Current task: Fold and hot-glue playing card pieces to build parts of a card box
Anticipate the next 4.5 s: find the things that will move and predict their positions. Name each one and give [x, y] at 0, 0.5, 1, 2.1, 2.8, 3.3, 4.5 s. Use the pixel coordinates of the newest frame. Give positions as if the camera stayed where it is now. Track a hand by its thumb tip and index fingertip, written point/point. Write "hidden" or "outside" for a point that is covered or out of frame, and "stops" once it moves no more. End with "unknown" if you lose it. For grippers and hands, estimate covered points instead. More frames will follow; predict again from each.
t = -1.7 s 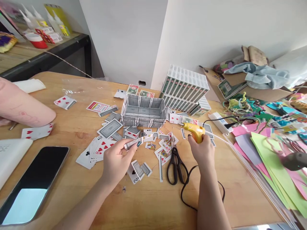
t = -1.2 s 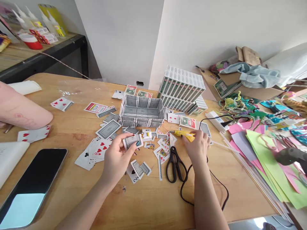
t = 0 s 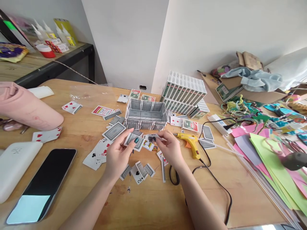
folded gray-backed playing card: [134, 141] [135, 142] [134, 143] [134, 143] [136, 143] [138, 145] [140, 146]
folded gray-backed playing card: [150, 142] [151, 146] [150, 146] [149, 146] [151, 148] [151, 154] [154, 155]
left hand: [135, 140]/[133, 130] [136, 142]/[134, 131] [137, 142]/[135, 133] [136, 143]/[135, 134] [138, 143]/[136, 134] [139, 145]/[139, 135] [142, 145]/[141, 139]
right hand: [157, 139]/[154, 138] [158, 140]/[158, 141] [159, 140]/[159, 142] [157, 143]/[157, 144] [154, 146]/[153, 146] [151, 149]/[148, 147] [152, 150]/[150, 150]

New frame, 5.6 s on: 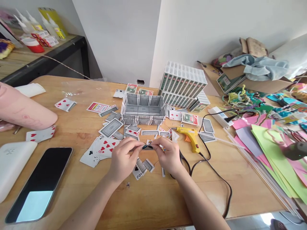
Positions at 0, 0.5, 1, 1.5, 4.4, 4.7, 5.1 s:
yellow hot glue gun: [190, 135] [190, 135] [190, 135] [190, 135] hidden hidden [192, 127]
folded gray-backed playing card: [139, 146] [137, 149] [140, 150] [140, 150] [133, 146] [128, 146] [133, 147]
folded gray-backed playing card: [153, 146] [151, 146] [152, 147] [151, 149] [137, 127] stops
left hand: [140, 145]/[144, 146] [138, 146]/[140, 151] [141, 147]/[144, 150] [138, 148]/[143, 152] [134, 138]/[132, 131] [132, 137]/[132, 130] [133, 137]/[132, 132]

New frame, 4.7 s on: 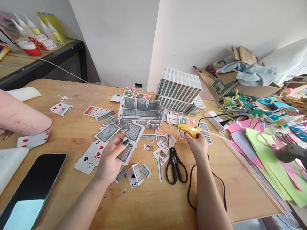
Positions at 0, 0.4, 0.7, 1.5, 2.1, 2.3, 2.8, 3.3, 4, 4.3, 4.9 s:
yellow hot glue gun: hidden [189, 131] [188, 130] [187, 129] [186, 129] [186, 129] [185, 130] [175, 134] [171, 135] [166, 138] [166, 137]
folded gray-backed playing card: [125, 152] [130, 152] [124, 151] [125, 152] [126, 152] [126, 152] hidden hidden [130, 150] [130, 150] [122, 147]
folded gray-backed playing card: [134, 132] [134, 134] [135, 137] [136, 146] [138, 147] [137, 148] hidden hidden [140, 146] [140, 147] [133, 143]
small face-card scrap: [148, 148] [148, 148] [148, 148] [148, 148] [148, 148] [148, 148] [152, 150] [161, 141] [159, 143] [156, 147] [154, 147]
left hand: [129, 142]/[129, 135] [130, 142]/[129, 137] [128, 140]/[127, 144] [131, 147]/[134, 145] [138, 153]/[142, 145] [137, 153]/[141, 146] [147, 149]/[149, 148] [155, 140]/[158, 140] [139, 150]/[142, 141] [138, 149]/[144, 141] [129, 144]/[132, 140]

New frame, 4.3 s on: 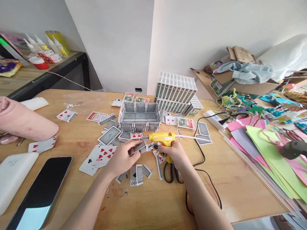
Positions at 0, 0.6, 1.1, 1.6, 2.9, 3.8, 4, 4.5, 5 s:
folded gray-backed playing card: [130, 151] [123, 148] [125, 151] [126, 153] [125, 152] stops
folded gray-backed playing card: [140, 148] [133, 144] [136, 146] [139, 149] [140, 148] [140, 148] [140, 148] [140, 148] [138, 147]
left hand: [138, 150]/[144, 142] [130, 146]/[133, 142] [130, 149]/[134, 144] [133, 151]/[137, 146] [132, 149]/[136, 148] stops
right hand: [157, 146]/[158, 144] [161, 145]/[165, 147] [159, 145]/[161, 143] [162, 147]/[166, 144] [166, 147]/[168, 147] [169, 147]/[168, 145] [170, 146]/[169, 145] [172, 146]/[172, 144] unknown

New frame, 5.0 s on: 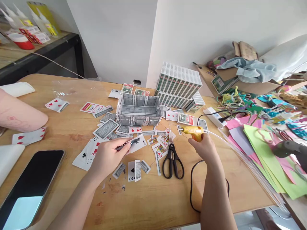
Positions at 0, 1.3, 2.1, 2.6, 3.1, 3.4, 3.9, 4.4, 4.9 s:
folded gray-backed playing card: [122, 146] [121, 146] [123, 147] [123, 148] [123, 148] [123, 148] [123, 151] [116, 163] [120, 161]
folded gray-backed playing card: [137, 142] [135, 142] [137, 143] [137, 145] [138, 145] [138, 145] [137, 142] [132, 148] [134, 148]
small face-card scrap: [152, 141] [151, 144] [141, 138] [141, 139] [142, 140] [141, 138] [140, 136] [135, 139] [137, 138]

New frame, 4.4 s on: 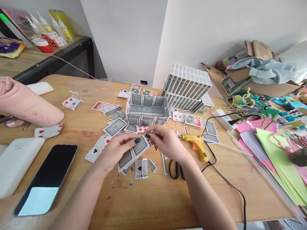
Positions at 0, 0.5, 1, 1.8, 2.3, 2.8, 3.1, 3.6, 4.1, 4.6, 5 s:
folded gray-backed playing card: [126, 160] [129, 157] [128, 166] [130, 168] [138, 168] [135, 169] [135, 152] [137, 153] [142, 144] stops
folded gray-backed playing card: [141, 146] [142, 146] [142, 152] [143, 150] [141, 149] [139, 150] [146, 135] [147, 136] [152, 130] stops
small face-card scrap: [147, 136] [147, 136] [148, 141] [147, 137] [143, 135] [141, 135] [151, 125] [152, 126] [159, 123] stops
left hand: [137, 141]/[141, 137] [139, 142]/[143, 138] [143, 144]/[146, 140] [143, 143]/[142, 141] [142, 143]/[141, 140] [140, 141]/[138, 142] [140, 139]/[143, 136] [140, 140]/[141, 145] [141, 144]/[143, 132] [142, 142]/[146, 131] [139, 140]/[144, 131]
right hand: [151, 135]/[146, 133] [152, 135]/[148, 138] [152, 140]/[149, 143] [148, 138]/[148, 139] [145, 144]/[149, 148] [143, 144]/[146, 147] [152, 133]/[152, 137] [150, 134]/[151, 138] [155, 129]/[155, 132] [155, 129]/[157, 135] [155, 130]/[160, 140]

